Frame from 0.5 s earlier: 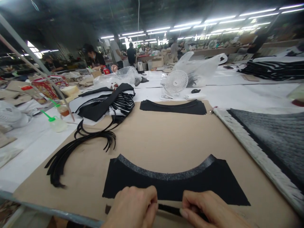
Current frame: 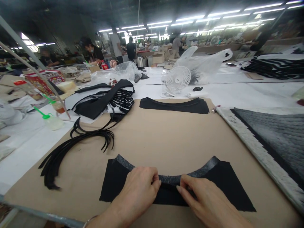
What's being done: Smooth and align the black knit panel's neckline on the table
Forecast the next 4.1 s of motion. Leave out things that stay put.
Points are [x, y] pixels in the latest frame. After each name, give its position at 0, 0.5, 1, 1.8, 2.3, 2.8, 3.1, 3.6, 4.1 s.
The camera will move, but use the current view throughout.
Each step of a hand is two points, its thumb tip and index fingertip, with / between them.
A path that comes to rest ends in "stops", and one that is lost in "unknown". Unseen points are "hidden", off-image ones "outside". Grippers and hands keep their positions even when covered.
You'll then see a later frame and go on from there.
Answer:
narrow black fabric strip: [170, 187] [168, 187] [169, 187] [169, 184] [171, 183] stops
left hand: [157, 181]/[156, 189] [155, 183]/[158, 182] [157, 188]/[159, 186] [158, 179]/[158, 183] [160, 178]/[160, 183] stops
right hand: [181, 186]/[184, 196] [179, 184]/[179, 191] [180, 189]/[181, 194] [180, 181]/[181, 187] [183, 180]/[183, 187] [183, 179]/[184, 185] [184, 180]/[184, 186] [183, 178]/[185, 185] [182, 177]/[184, 184]

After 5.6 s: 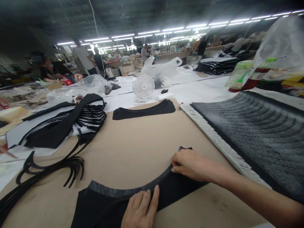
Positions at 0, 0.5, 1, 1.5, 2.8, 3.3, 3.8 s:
black knit panel with curved neckline: [143, 203] [143, 201] [143, 201] [144, 199] [148, 193] [152, 199] [155, 213]
narrow black fabric strip: [143, 195] [143, 194] [143, 194] [144, 193] [147, 190] [151, 193] [154, 207]
left hand: [148, 202]/[156, 187] [150, 201]/[159, 187] [151, 201]/[159, 187] [154, 194]/[164, 183] [166, 186]/[173, 174] [176, 185]/[174, 177] [121, 217]/[125, 195]
right hand: [176, 168]/[178, 173] [176, 168]/[178, 171] [178, 166]/[178, 169] [176, 168]/[180, 160] [185, 155]/[182, 150] unknown

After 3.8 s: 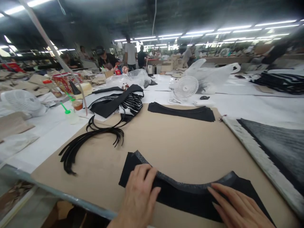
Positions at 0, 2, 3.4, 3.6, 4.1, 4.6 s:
black knit panel with curved neckline: [183, 198] [191, 202] [178, 194] [178, 194] [177, 192] [176, 192]
narrow black fabric strip: [183, 193] [191, 195] [179, 189] stops
left hand: [154, 185]/[160, 171] [147, 170]/[147, 166] [138, 160]/[141, 158] [138, 160]/[140, 157] [135, 169]/[144, 165] [135, 161]/[141, 158]
right hand: [218, 210]/[206, 190] [176, 195]/[161, 184] [163, 186]/[155, 177] stops

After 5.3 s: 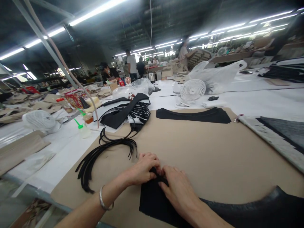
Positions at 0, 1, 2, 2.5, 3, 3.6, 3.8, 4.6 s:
black knit panel with curved neckline: [209, 214] [208, 212] [204, 210] [202, 206] [195, 202] [194, 201] [185, 201] [176, 198]
narrow black fabric strip: [209, 208] [208, 204] [204, 204] [202, 201] [195, 198] hidden hidden hidden
left hand: [155, 177]/[159, 175] [153, 170]/[157, 173] [149, 173]/[156, 171] [143, 173]/[151, 173] [144, 176]/[151, 172] [143, 169]/[148, 170] [142, 173]/[149, 170] [144, 180]/[150, 172]
right hand: [165, 182]/[161, 177] [162, 180]/[158, 177] [166, 188]/[157, 177] [166, 185]/[156, 171] [158, 178]/[152, 174] [153, 169]/[153, 169] [153, 167]/[152, 170] [154, 163]/[155, 168]

